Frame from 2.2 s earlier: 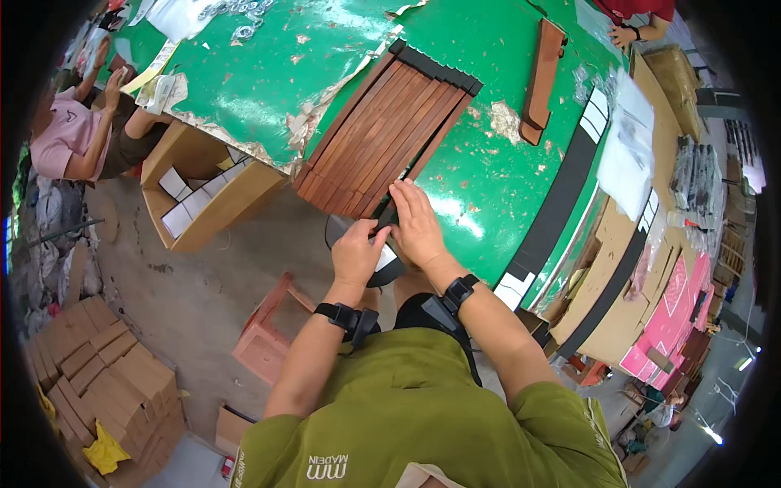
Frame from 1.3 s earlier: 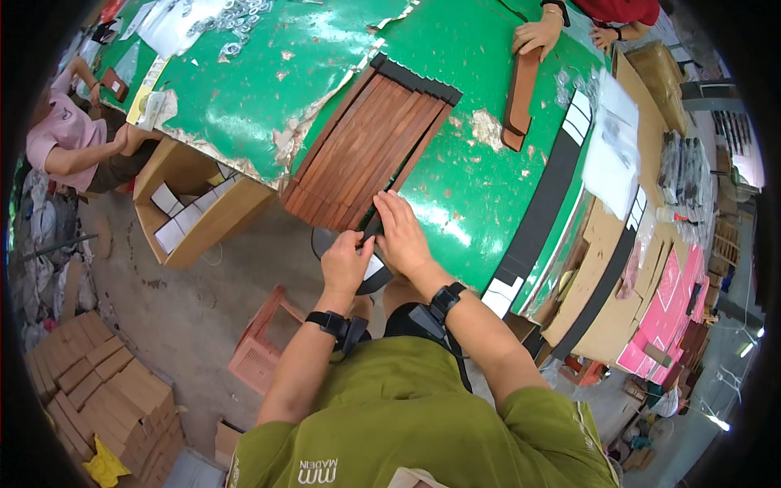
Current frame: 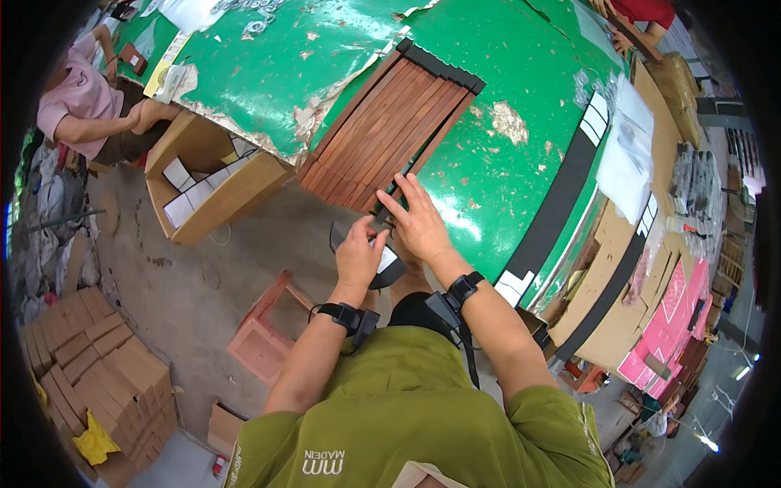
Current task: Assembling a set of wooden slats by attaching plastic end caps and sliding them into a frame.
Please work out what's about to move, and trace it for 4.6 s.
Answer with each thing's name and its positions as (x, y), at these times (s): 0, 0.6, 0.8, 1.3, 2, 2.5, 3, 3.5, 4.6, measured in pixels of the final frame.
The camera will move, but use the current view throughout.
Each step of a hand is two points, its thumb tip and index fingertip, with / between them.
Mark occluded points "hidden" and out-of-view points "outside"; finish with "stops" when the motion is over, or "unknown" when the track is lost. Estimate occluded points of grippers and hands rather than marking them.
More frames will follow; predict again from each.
black adhesive pad sheet with white backing: (386, 266) (380, 260) (371, 259) (345, 268) (355, 277) (381, 259) stops
small black adhesive strip: hidden hidden hidden hidden (362, 233) (381, 210) stops
left hand: (384, 232)/(371, 220) (379, 225)/(368, 217) (363, 221)/(350, 212) (327, 219)/(323, 215) (357, 243)/(353, 232) (379, 226)/(368, 218) stops
right hand: (399, 218)/(378, 193) (384, 221)/(382, 184) (390, 222)/(391, 183) (355, 266)/(357, 256) (379, 242)/(378, 211) (384, 227)/(392, 198) (382, 225)/(391, 181) (380, 223)/(382, 185) (378, 222)/(377, 186)

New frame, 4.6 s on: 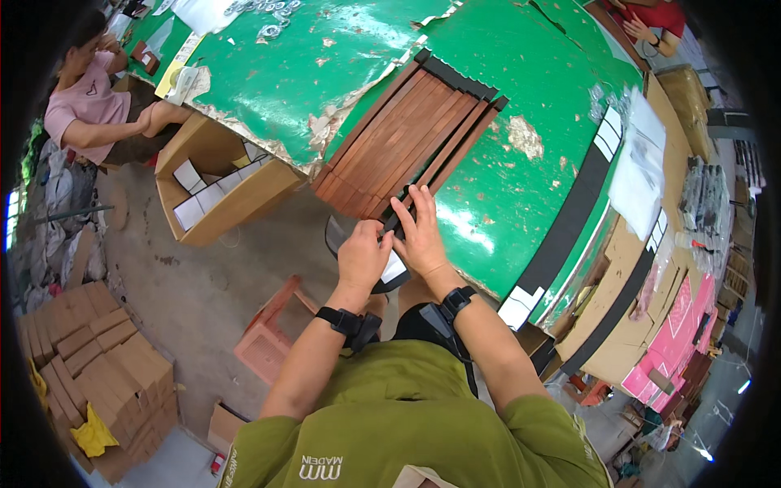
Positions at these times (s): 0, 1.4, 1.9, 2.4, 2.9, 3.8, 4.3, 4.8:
black adhesive pad sheet with white backing: (392, 271) (340, 286) (347, 309) (357, 299) (360, 287) (385, 269) stops
small black adhesive strip: hidden hidden (390, 235) (379, 256) (361, 238) (391, 219) stops
left hand: (391, 235)/(378, 230) (320, 234)/(322, 236) (347, 269)/(351, 241) (368, 263)/(367, 252) (359, 250)/(350, 241) (386, 233)/(377, 225) stops
right hand: (392, 235)/(393, 200) (356, 278)/(352, 270) (403, 245)/(398, 233) (388, 261)/(381, 244) (384, 233)/(397, 196) (397, 241)/(400, 197) stops

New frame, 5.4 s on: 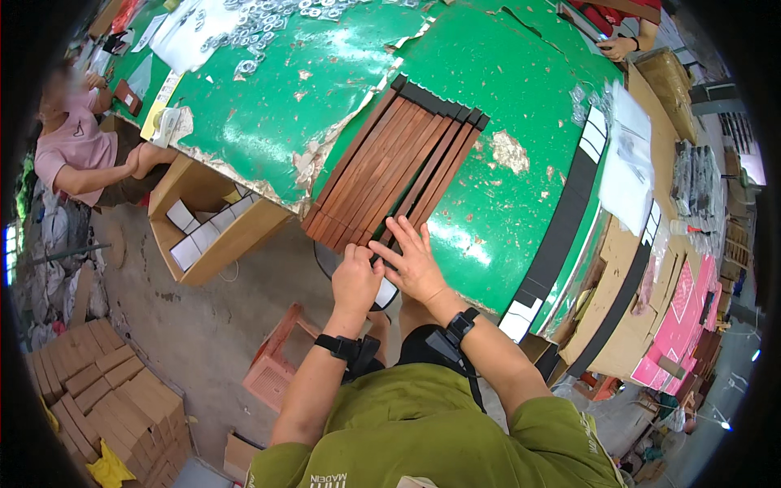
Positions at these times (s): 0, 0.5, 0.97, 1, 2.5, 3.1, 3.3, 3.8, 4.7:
black adhesive pad sheet with white backing: (383, 294) (373, 295) (371, 291) (371, 290) hidden hidden hidden hidden (170, 246)
bunch of capped wooden slats: (439, 176) (439, 176) (439, 176) (439, 176) (428, 180) (451, 187) (459, 183) (304, 110) (278, 115)
left hand: (379, 262)/(368, 256) (375, 263)/(365, 258) (374, 260)/(363, 256) (374, 260)/(362, 255) (246, 293)/(242, 299) (238, 238)/(234, 243) (229, 237)/(226, 241) (217, 227)/(216, 230) (165, 230)/(165, 232)

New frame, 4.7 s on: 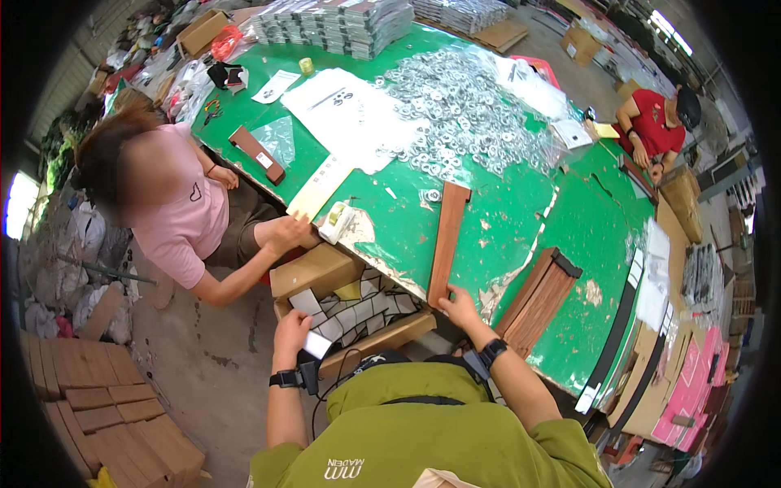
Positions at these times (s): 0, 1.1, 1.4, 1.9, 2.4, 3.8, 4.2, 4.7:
black adhesive pad sheet with white backing: (312, 334) (501, 338) (478, 378) (465, 355) (478, 344) (510, 383) (508, 383) (479, 374)
left hand: (310, 318)/(304, 318) (487, 330)/(484, 332) (470, 333)/(470, 341) (450, 326)/(453, 331) (466, 327)/(466, 317) (522, 355)/(516, 348) (509, 358)/(500, 352) (481, 344)/(473, 338)
right hand: (437, 300)/(444, 285) (516, 324)/(513, 305) (481, 365)/(483, 348) (464, 357)/(464, 348) (477, 345)/(483, 339) (521, 338)/(521, 333) (514, 342)/(509, 336) (495, 331)/(501, 302)

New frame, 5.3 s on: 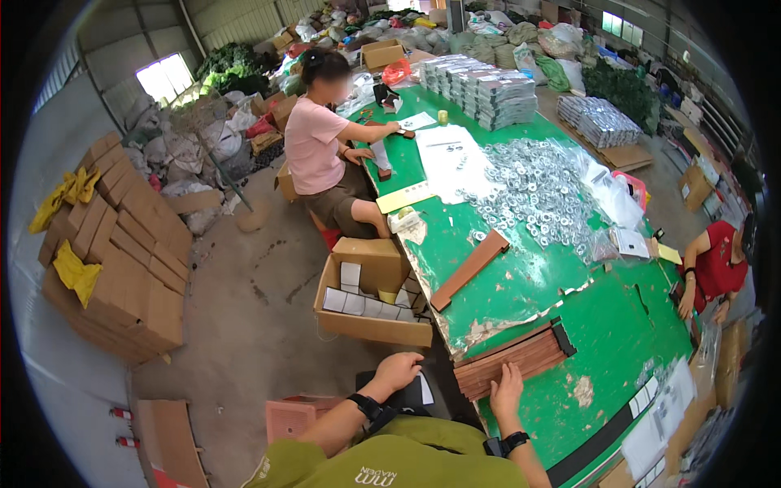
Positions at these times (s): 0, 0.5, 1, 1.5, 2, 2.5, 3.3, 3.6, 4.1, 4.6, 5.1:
black adhesive pad sheet with white backing: (412, 392) (425, 420) (432, 420) (435, 428) (436, 427) (449, 430) (469, 432) stops
left hand: (419, 367)/(421, 357) (437, 399)/(437, 392) (442, 401)/(444, 393) (446, 408)/(448, 401) (444, 409)/(446, 403) (454, 409)/(455, 402) (472, 412)/(470, 405) stops
right hand: (492, 383)/(505, 364) (491, 400)/(494, 378) (501, 393)/(495, 381) (500, 391)/(495, 382) (500, 391)/(496, 381) (498, 392)/(495, 382) (500, 396)/(499, 390) (496, 397)/(494, 391) (530, 379)/(543, 360) (560, 358)/(574, 348) (563, 360)/(575, 353)

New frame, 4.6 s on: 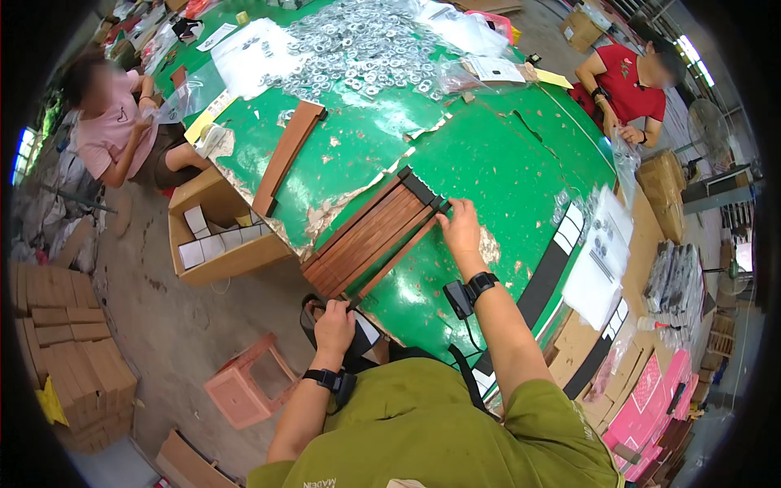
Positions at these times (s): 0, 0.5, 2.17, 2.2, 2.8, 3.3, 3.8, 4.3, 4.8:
right hand: (439, 216)/(452, 199) (444, 217)/(457, 205) (443, 217)/(453, 206) (443, 217)/(453, 206) (442, 223)/(448, 203) (439, 230)/(451, 203) (380, 287)/(374, 280) stops

